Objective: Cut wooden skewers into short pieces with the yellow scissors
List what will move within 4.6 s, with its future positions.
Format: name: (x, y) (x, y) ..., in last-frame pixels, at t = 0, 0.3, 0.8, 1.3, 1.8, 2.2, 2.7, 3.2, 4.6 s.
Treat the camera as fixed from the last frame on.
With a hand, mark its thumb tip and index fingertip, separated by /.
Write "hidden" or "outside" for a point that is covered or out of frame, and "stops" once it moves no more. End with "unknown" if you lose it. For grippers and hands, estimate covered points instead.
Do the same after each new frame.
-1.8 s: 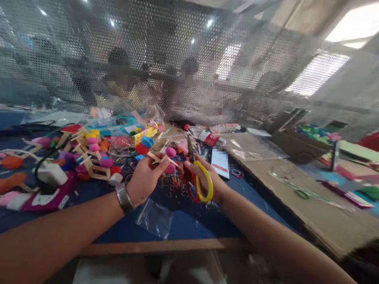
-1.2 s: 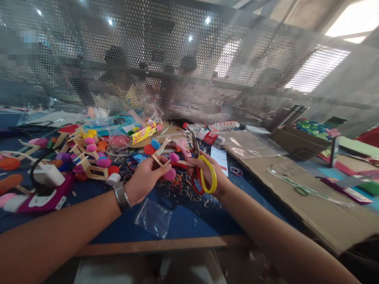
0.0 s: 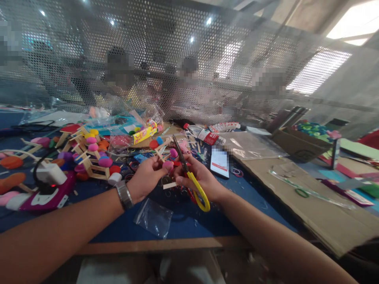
yellow and red scissors: (191, 177) (190, 176) (187, 180) (189, 178) (193, 174) (200, 167) (204, 166) (203, 165) (182, 174)
wooden stick toy with pink wheels: (166, 157) (162, 157) (165, 160) (166, 164) (168, 166) (171, 168) (171, 173) stops
short flat wooden stick: (169, 185) (170, 186) (167, 193) (169, 190) (172, 183) (178, 165) (169, 162) (160, 153) (161, 154)
left hand: (178, 164)/(174, 161) (175, 166)/(169, 161) (168, 161)/(168, 157) (174, 171)/(171, 166) unknown
right hand: (174, 182)/(177, 164) (174, 182)/(176, 166) (171, 190)/(174, 168) (174, 186)/(177, 167) (177, 180)/(181, 161) (184, 164)/(190, 151) (197, 156)/(194, 146) (202, 157)/(189, 142) (178, 184)/(172, 163)

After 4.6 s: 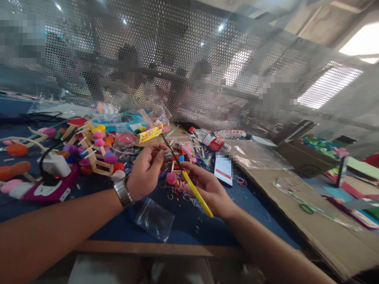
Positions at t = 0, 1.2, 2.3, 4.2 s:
yellow and red scissors: (187, 177) (191, 188) stops
short flat wooden stick: (168, 154) (173, 160) (177, 162) (177, 162)
left hand: (170, 150)/(166, 151) (177, 162)/(174, 161) (178, 162)/(179, 171) (183, 159)/(172, 172)
right hand: (182, 186)/(177, 164) (182, 189)/(175, 183) (184, 198)/(175, 176) (175, 185)/(175, 182)

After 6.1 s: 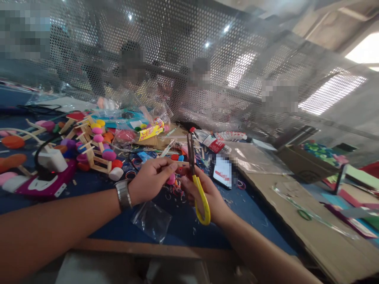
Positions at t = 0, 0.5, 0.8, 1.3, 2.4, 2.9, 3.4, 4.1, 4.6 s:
yellow and red scissors: (196, 181) (204, 181) (208, 177) (202, 179) (216, 167) (219, 168) (208, 170) (211, 172) (211, 173)
wooden stick toy with pink wheels: (174, 176) (174, 176) (174, 176) (174, 176) (175, 171) (170, 159) (175, 158) (177, 162) (178, 163)
short flat wooden stick: (182, 164) (184, 177) (184, 173) (184, 175) hidden hidden (185, 167) stops
left hand: (180, 164)/(176, 176) (184, 177)/(183, 184) (183, 174)/(181, 184) (185, 177)/(184, 185) (174, 183)/(176, 171) (180, 173)/(172, 155) (183, 167)/(184, 161) (180, 163)/(183, 162) (181, 164)/(183, 165)
right hand: (180, 176)/(182, 177) (186, 175)/(188, 178) (190, 173)/(187, 170) (183, 178)/(184, 175) (194, 164)/(204, 161) (197, 164)/(204, 162) (187, 168)/(194, 165) (188, 173)/(196, 168) (186, 174)/(194, 170)

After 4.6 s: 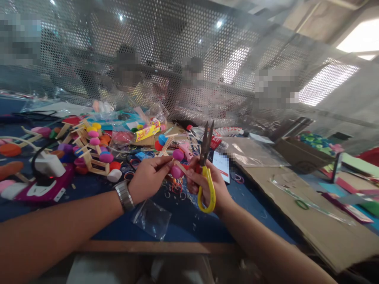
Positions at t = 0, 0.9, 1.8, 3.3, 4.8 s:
yellow and red scissors: (206, 170) (199, 174) (186, 189) (188, 195) (188, 195)
wooden stick toy with pink wheels: (175, 162) (172, 162) (160, 150) (161, 154) (161, 155)
short flat wooden stick: (182, 167) (177, 169) (171, 162) (172, 168) (174, 169)
pink hot glue gun: (185, 148) (185, 148) (185, 148) (203, 140) (210, 155)
left hand: (178, 162)/(181, 163) (181, 168)/(181, 162) (170, 152)/(170, 153) (174, 161)/(171, 154) (176, 159)/(172, 153)
right hand: (183, 173)/(191, 168) (177, 178)/(187, 170) (183, 182)/(178, 167) (198, 144)/(202, 141) (208, 159)/(204, 159)

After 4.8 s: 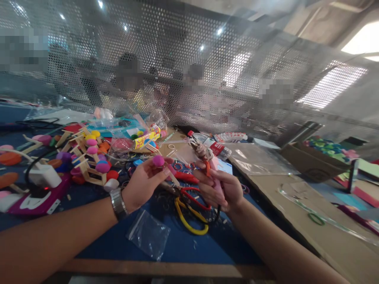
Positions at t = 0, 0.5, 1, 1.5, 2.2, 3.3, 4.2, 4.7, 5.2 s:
wooden stick toy with pink wheels: (160, 164) (167, 175) (162, 168) (159, 164) (164, 168) (166, 169) (175, 174) stops
short flat wooden stick: (174, 179) (179, 193) (175, 184) (173, 175) (176, 179) (176, 174) stops
pink hot glue gun: (210, 167) (209, 175) (207, 168) (215, 161) (200, 173) (203, 172) (205, 171) stops
left hand: (175, 170)/(171, 162) (182, 184)/(182, 171) (179, 175)/(175, 167) (174, 167)/(169, 162) (180, 171)/(172, 169) (179, 169)/(173, 169) (181, 176)/(179, 175) stops
right hand: (209, 170)/(205, 169) (210, 176)/(205, 178) (201, 173)/(196, 176) (204, 157)/(204, 153) (177, 179)/(185, 172) (182, 178)/(187, 172) stops

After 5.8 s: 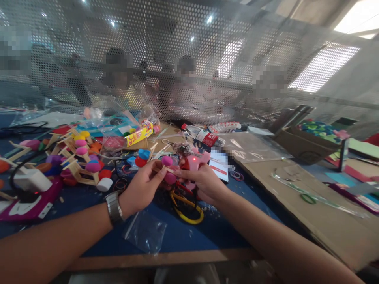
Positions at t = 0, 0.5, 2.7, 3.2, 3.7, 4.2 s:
wooden stick toy with pink wheels: (166, 168) (163, 165) (160, 161) (161, 162) (164, 165) (164, 165)
pink hot glue gun: (195, 163) (198, 161) (249, 168) (195, 164) stops
left hand: (173, 168)/(170, 168) (168, 164)/(164, 164) (164, 160)/(162, 161) (165, 162)/(164, 161) (166, 164)/(167, 163) (167, 165)/(167, 164)
right hand: (173, 172)/(181, 166) (184, 156)/(185, 162) (204, 178)/(211, 161) (176, 165)/(179, 166) (175, 166)/(180, 168) (175, 167)/(180, 169)

